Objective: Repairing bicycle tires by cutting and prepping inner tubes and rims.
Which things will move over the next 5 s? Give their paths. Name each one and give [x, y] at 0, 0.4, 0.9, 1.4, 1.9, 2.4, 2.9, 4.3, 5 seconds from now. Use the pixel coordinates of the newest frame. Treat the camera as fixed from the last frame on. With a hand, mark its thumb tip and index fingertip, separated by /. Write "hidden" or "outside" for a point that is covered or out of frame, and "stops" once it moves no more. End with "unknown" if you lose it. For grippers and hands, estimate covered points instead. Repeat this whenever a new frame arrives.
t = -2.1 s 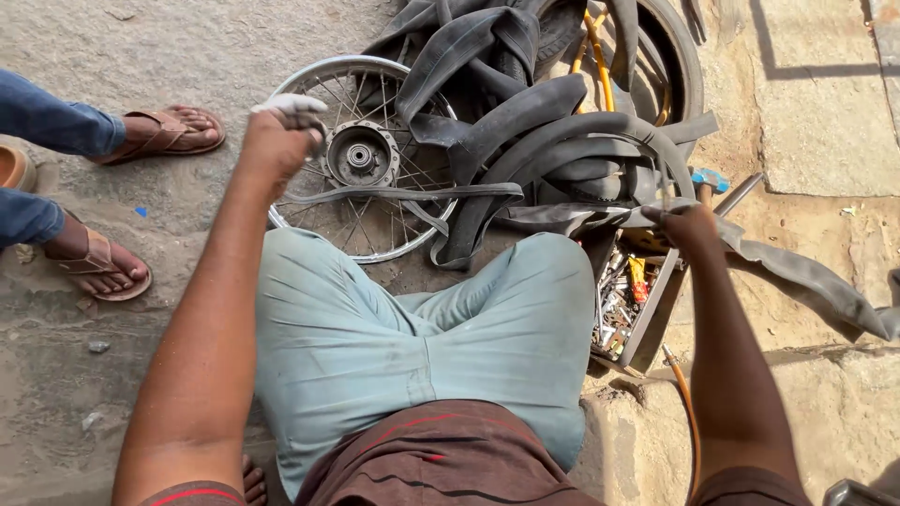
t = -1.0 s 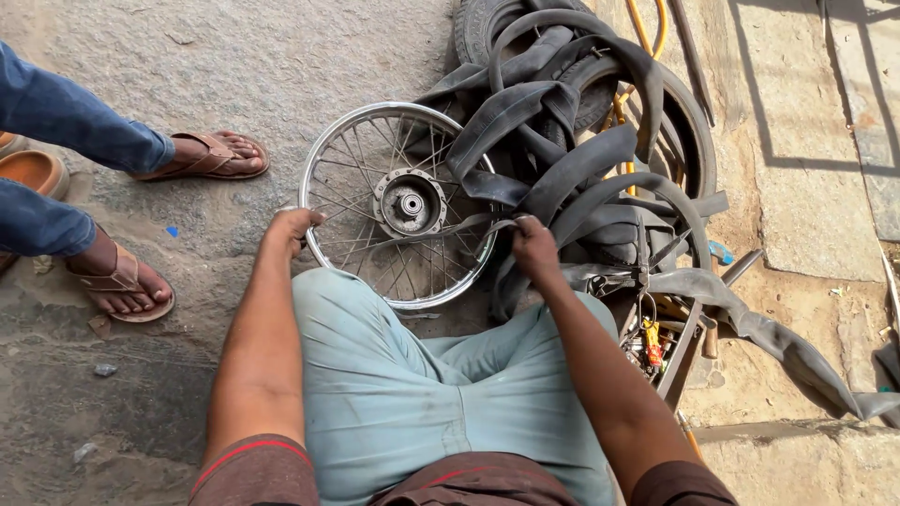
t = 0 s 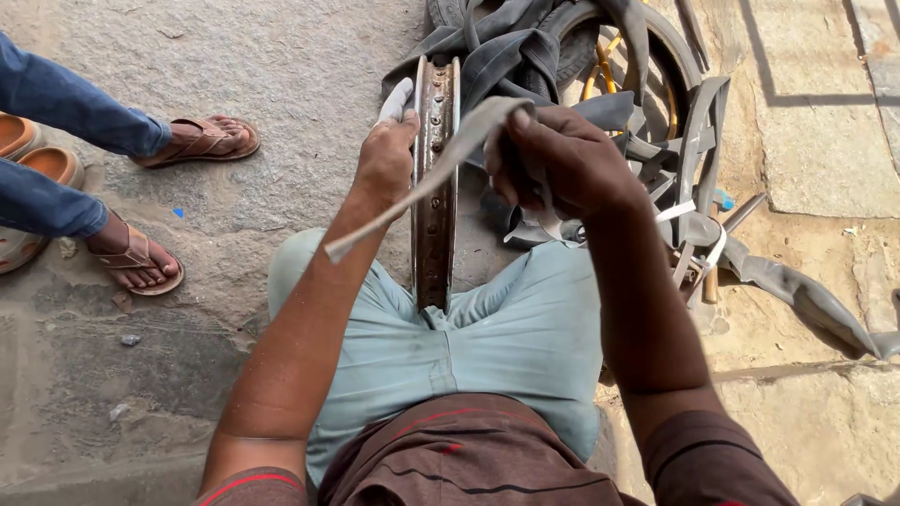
spoked metal wheel rim: [436, 183] [437, 162] [436, 167] [434, 188] [488, 175] [493, 178] [463, 179] [466, 195] [462, 178]
narrow grey rubber strip: [471, 134] [450, 175] [439, 184] [430, 209] [493, 301] [519, 282] [503, 273] [464, 276] [453, 255]
large metal scissors: [635, 248] [635, 248] [635, 248] [635, 248] [635, 248] [641, 245] [633, 226] [525, 149] [580, 120]
left hand: [412, 112]/[430, 98] [412, 105]/[439, 107] [405, 104]/[436, 106] [402, 102]/[411, 121] [389, 79]/[399, 98] [414, 102]/[421, 117] [434, 105]/[440, 123] [483, 138]/[486, 150] [465, 123]/[469, 135]
right hand: [521, 128]/[498, 172] [463, 229]/[442, 259] [445, 246]/[423, 275] [447, 296]/[442, 303] [542, 293]/[541, 275] [595, 237]/[627, 240] [586, 225]/[640, 221] [546, 229]/[572, 181] [562, 179]/[586, 167]

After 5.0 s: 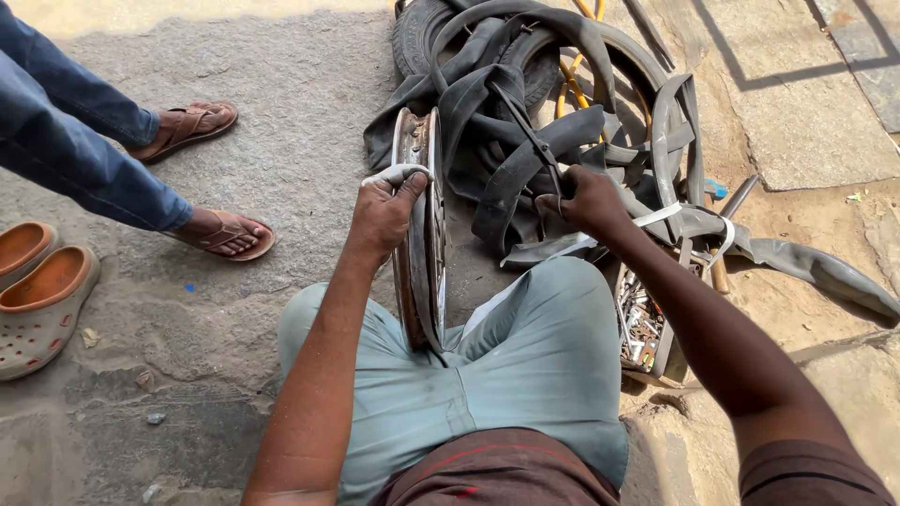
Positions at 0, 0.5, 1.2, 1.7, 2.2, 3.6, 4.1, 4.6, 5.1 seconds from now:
spoked metal wheel rim: [419, 232] [418, 226] [436, 220] [432, 205] [438, 209] [470, 214] [473, 247] stops
narrow grey rubber strip: [433, 302] [433, 288] [454, 241] [450, 223] [449, 244] [401, 346] [484, 309] [475, 177] [488, 261]
large metal scissors: [541, 152] [555, 231] stops
left hand: [425, 177]/[432, 186] [410, 164]/[423, 171] [414, 125]/[431, 139] [398, 113]/[415, 125] [400, 115]/[413, 124] [439, 261]/[443, 261] [494, 229]/[497, 229] stops
right hand: [536, 209]/[559, 193] [439, 190]/[440, 152] [435, 161]/[437, 154] [433, 134]/[439, 90] [482, 328]/[477, 341] [498, 94]/[463, 128] [488, 68]/[479, 68] [517, 133]/[519, 130] [503, 408]/[506, 436]

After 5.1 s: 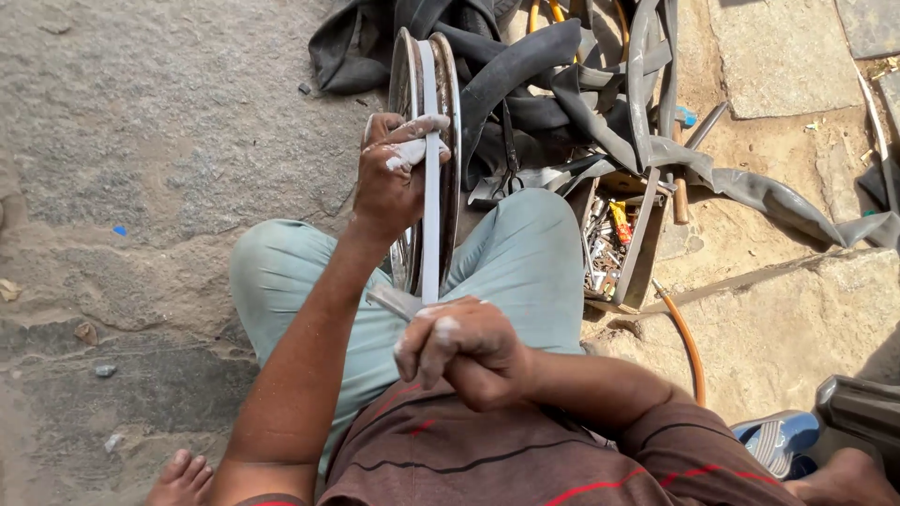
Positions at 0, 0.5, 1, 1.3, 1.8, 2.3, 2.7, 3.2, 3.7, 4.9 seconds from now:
spoked metal wheel rim: [423, 166] [413, 163] [409, 166] [392, 166] [414, 166] [418, 166] [418, 164] [417, 166] [414, 157] [468, 119]
narrow grey rubber strip: [430, 183] [417, 182] [412, 181] [391, 177] [422, 177] [429, 173] [425, 170] [435, 214] [426, 173] [337, 134]
large metal scissors: [510, 157] [510, 157] [497, 129] [571, 81] [533, 259] [559, 241] [543, 164] [476, 144] [451, 54] hidden
left hand: [443, 151]/[447, 150] [409, 162]/[429, 161] [407, 160]/[425, 160] [387, 164]/[405, 163] [408, 194]/[421, 180] [412, 202]/[423, 191] [413, 208]/[420, 203] [411, 206]/[421, 194] [410, 118]/[411, 106] [323, 106]/[328, 85]
right hand: [445, 347]/[447, 379] [465, 292]/[458, 286] [490, 150]/[506, 141] [549, 104]/[561, 101] [543, 293]/[552, 272] [570, 297]/[572, 292] [604, 189]/[589, 199] [511, 192]/[527, 181] [433, 97]/[430, 90] [404, 105]/[404, 99]

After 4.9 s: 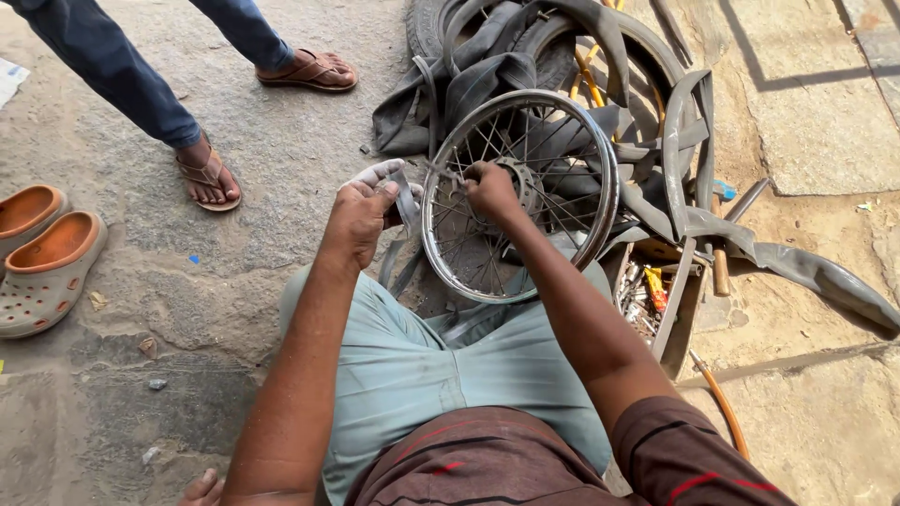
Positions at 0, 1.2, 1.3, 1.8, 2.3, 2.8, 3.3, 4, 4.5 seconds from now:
narrow grey rubber strip: [405, 204] [412, 196] [375, 195] [467, 257] [478, 278] [453, 267] [448, 254] [444, 218] [437, 211]
left hand: [396, 181]/[402, 165] outside outside [460, 203]/[467, 212] [447, 207]/[456, 220] [410, 190]/[414, 209] [444, 197]/[444, 210] [432, 179]/[456, 187] [435, 196]/[453, 193]
right hand: [462, 182]/[462, 177] [479, 343]/[470, 349] [481, 340]/[479, 344] [484, 280]/[482, 290] [500, 298]/[499, 307] [538, 346]/[510, 313] [450, 276]/[446, 243] [444, 237]/[435, 251] [454, 230]/[445, 246]

